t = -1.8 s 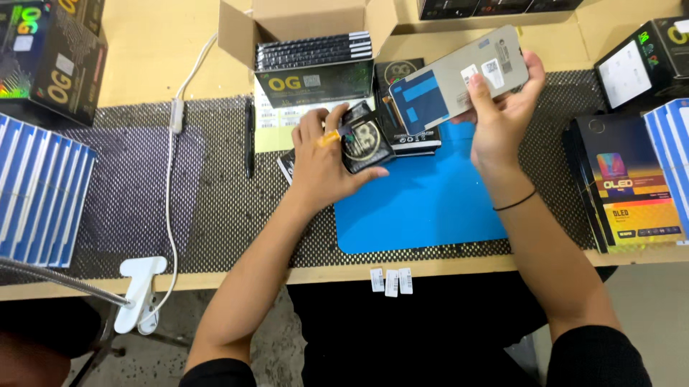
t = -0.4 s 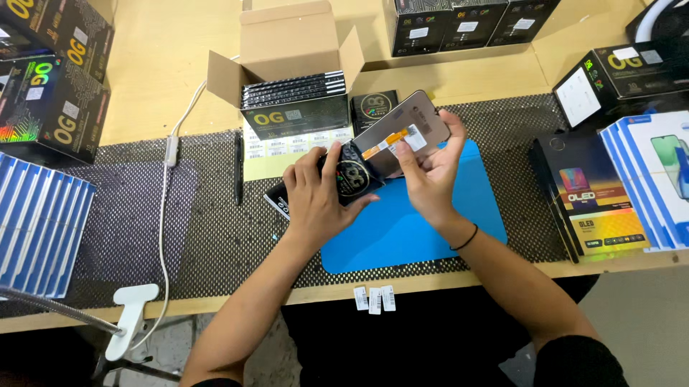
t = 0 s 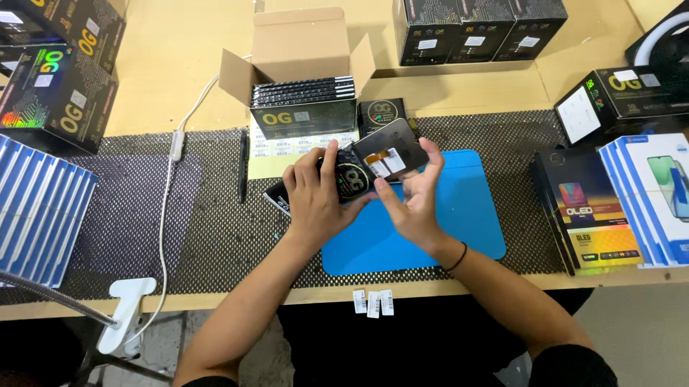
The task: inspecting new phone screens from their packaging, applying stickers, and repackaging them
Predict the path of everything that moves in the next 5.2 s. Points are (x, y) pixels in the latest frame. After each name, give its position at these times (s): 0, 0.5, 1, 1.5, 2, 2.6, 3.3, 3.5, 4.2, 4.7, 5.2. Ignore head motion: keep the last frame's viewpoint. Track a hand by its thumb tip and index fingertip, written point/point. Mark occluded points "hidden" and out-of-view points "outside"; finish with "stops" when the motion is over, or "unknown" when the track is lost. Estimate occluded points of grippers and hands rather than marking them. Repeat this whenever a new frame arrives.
phone screen with orange flex cable: (383, 154) (391, 154) (403, 147) (392, 160) (394, 152) (401, 161) (404, 184) (405, 185) (418, 185) (421, 175) (426, 157)
black OG screen sleeve: (332, 181) (342, 183) (346, 181) (341, 184) (324, 177) (324, 173) (337, 187) (338, 189) (340, 188) (341, 187) (334, 178)
left hand: (378, 194)/(334, 141) (385, 207)/(346, 148) (385, 195)/(355, 148) (381, 196)/(351, 149) (364, 179)/(327, 142) (349, 173)/(345, 143) (350, 202)/(379, 162) (353, 208)/(379, 166) (353, 203)/(374, 162) (369, 205)/(373, 154) (368, 198)/(367, 147)
right hand: (377, 184)/(421, 142) (408, 169)/(425, 149) (415, 163)/(432, 146) (402, 171)/(416, 158) (423, 155)/(447, 134) (413, 154)/(413, 135) (408, 188)/(392, 167) (415, 184)/(389, 162) (469, 197)/(451, 161) (446, 183)/(443, 167) (457, 156)/(457, 134)

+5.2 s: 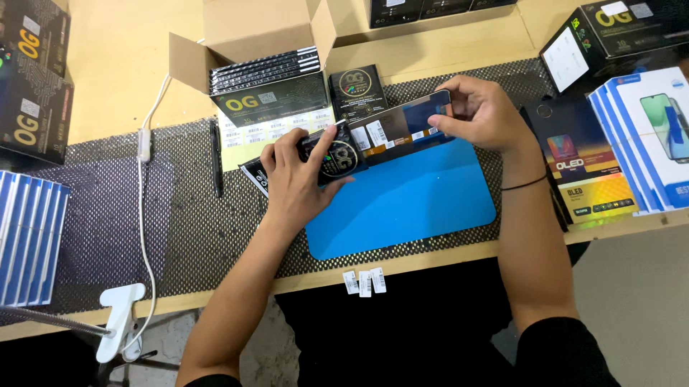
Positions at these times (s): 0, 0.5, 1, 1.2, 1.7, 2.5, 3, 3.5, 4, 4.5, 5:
phone screen with orange flex cable: (402, 127) (384, 140) (360, 147) (356, 149) hidden hidden hidden hidden hidden hidden hidden
black OG screen sleeve: (306, 161) (311, 165) (306, 168) (309, 170) (312, 172) (315, 169) (313, 89) (277, 39) (274, 53) hidden hidden
black OG screen sleeve: (360, 99) (360, 99) (360, 99) (360, 99) (360, 99) (360, 99) (360, 99) (360, 99) (360, 99) (359, 115) (394, 66)
left hand: (346, 178)/(333, 125) (354, 182)/(332, 129) (353, 183)/(322, 130) (355, 186)/(327, 131) (358, 187)/(330, 133) (361, 185)/(332, 130) (296, 91)/(303, 79) (281, 40)/(280, 38) (278, 40)/(277, 36) (329, 153)/(323, 154) (324, 145)/(321, 130)
right hand: (433, 123)/(431, 98) (396, 143)/(393, 118) (364, 148)/(366, 137) (361, 152)/(365, 137) (358, 158)/(362, 149) (354, 162)/(350, 122) (401, 117)/(402, 99) (414, 113)/(412, 108) (401, 120)/(395, 115) (380, 121)/(393, 113) (421, 89)/(424, 75)

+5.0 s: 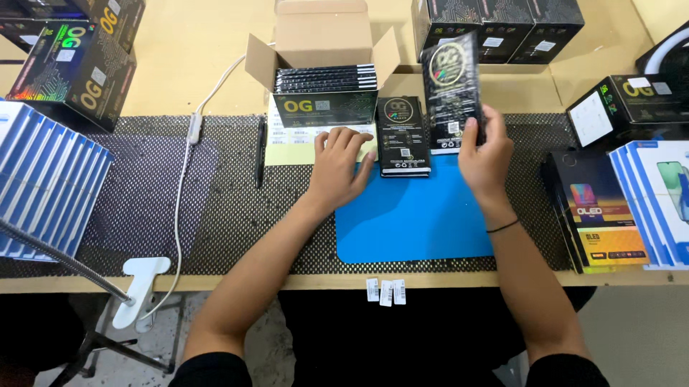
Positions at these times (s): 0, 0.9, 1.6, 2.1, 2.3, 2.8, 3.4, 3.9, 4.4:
black OG screen sleeve: (452, 95) (380, 156) (378, 152) (360, 143) (361, 151) (373, 148) stops
phone screen with orange flex cable: hidden hidden (426, 150) (492, 115) (483, 136) (434, 162) (398, 120) (399, 120) (433, 102)
left hand: (374, 154)/(372, 140) (387, 176)/(377, 115) (381, 179)/(394, 130) (365, 177)/(367, 123) (378, 191)/(379, 134) (418, 194)/(405, 199) (387, 163)/(394, 149) (400, 183)/(395, 138) (386, 168)/(382, 141)
right hand: (471, 119)/(474, 108) (435, 156)/(426, 156) (427, 155)/(421, 158) (560, 104)/(533, 106) (541, 108)/(517, 101) (472, 124)/(464, 157) (418, 158)/(409, 150) (418, 157)/(408, 150) (435, 149)/(433, 137)

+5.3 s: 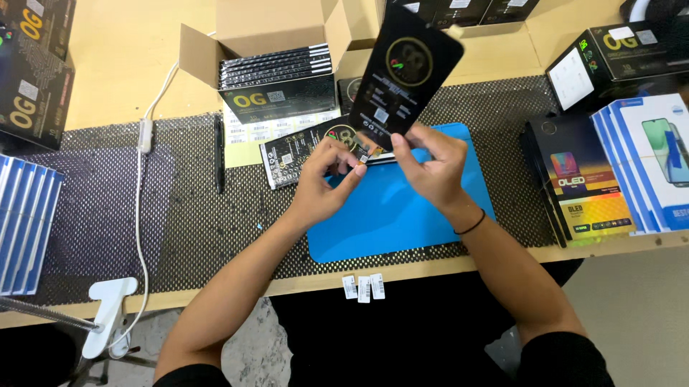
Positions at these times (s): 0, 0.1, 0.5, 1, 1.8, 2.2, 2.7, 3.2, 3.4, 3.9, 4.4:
phone screen with orange flex cable: (405, 80) (420, 69) (424, 71) (422, 73) (362, 122) (356, 175) (374, 221) (375, 229) (372, 227) (368, 210) (363, 214)
left hand: (367, 168)/(357, 167) (367, 166)/(359, 166) (365, 167)/(359, 164) (366, 166)/(361, 163) (341, 164)/(330, 130) (347, 194)/(344, 187) (364, 203)/(362, 201) (366, 211)/(361, 181) (361, 208)/(359, 177) (361, 199)/(366, 201) (361, 196)/(331, 188)
right hand: (399, 135)/(397, 130) (408, 133)/(408, 125) (414, 134)/(411, 124) (413, 135)/(409, 125) (389, 140)/(378, 139) (384, 167)/(379, 190) (402, 197)/(401, 189) (401, 198)/(395, 182) (396, 188)/(389, 179) (377, 193)/(380, 175) (373, 198)/(381, 161)

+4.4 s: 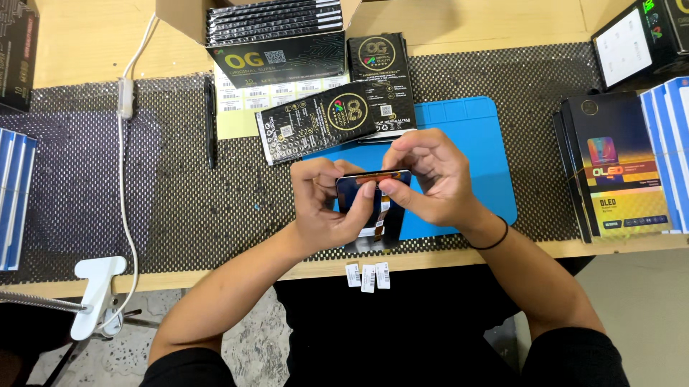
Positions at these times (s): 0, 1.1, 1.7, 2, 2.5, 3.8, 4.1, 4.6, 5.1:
phone screen with orange flex cable: (374, 205) (375, 211) (356, 161) (390, 137) (380, 77) (357, 85) (361, 83) (358, 88) (349, 99)
left hand: (372, 185)/(338, 175) (374, 194)/(348, 183) (323, 131)/(304, 121) (345, 129)/(346, 111) (358, 141)/(341, 135) (377, 152)/(364, 124) (372, 150)/(369, 124) (366, 142)/(365, 129) (349, 131)/(354, 137)
right hand: (386, 186)/(397, 143) (386, 194)/(391, 169) (370, 175)/(362, 156) (393, 141)/(400, 109) (397, 122)/(387, 114) (371, 161)/(367, 134) (373, 156)/(373, 139) (370, 163)/(371, 146) (368, 171)/(367, 154)

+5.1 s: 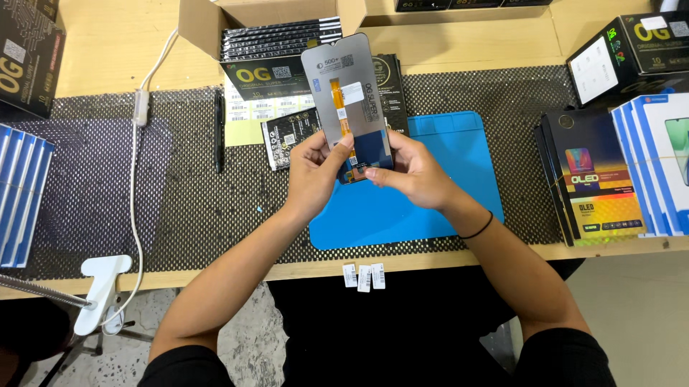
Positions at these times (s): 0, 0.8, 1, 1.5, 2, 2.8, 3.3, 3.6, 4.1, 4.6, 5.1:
phone screen with orange flex cable: (348, 108) (337, 118) (335, 121) (332, 124) (343, 105) (364, 95) (404, 68) (421, 55) (445, 49) (461, 48) (446, 57)
left hand: (348, 137)/(352, 142) (333, 130)/(346, 149) (327, 130)/(344, 151) (325, 129)/(322, 176) (325, 126)/(348, 144) (372, 163)/(358, 117) (376, 162)/(383, 157) (384, 173)/(381, 147) (397, 192)/(389, 186) (398, 209)/(404, 200) (395, 204)/(399, 183)
right hand: (365, 173)/(364, 157) (361, 183)/(351, 155) (360, 184)/(348, 156) (360, 183)/(347, 157) (364, 174)/(355, 144) (372, 148)/(368, 151) (404, 126)/(398, 127) (420, 111)/(410, 106) (444, 93)/(435, 84) (455, 86)/(454, 95) (440, 96)/(432, 86)

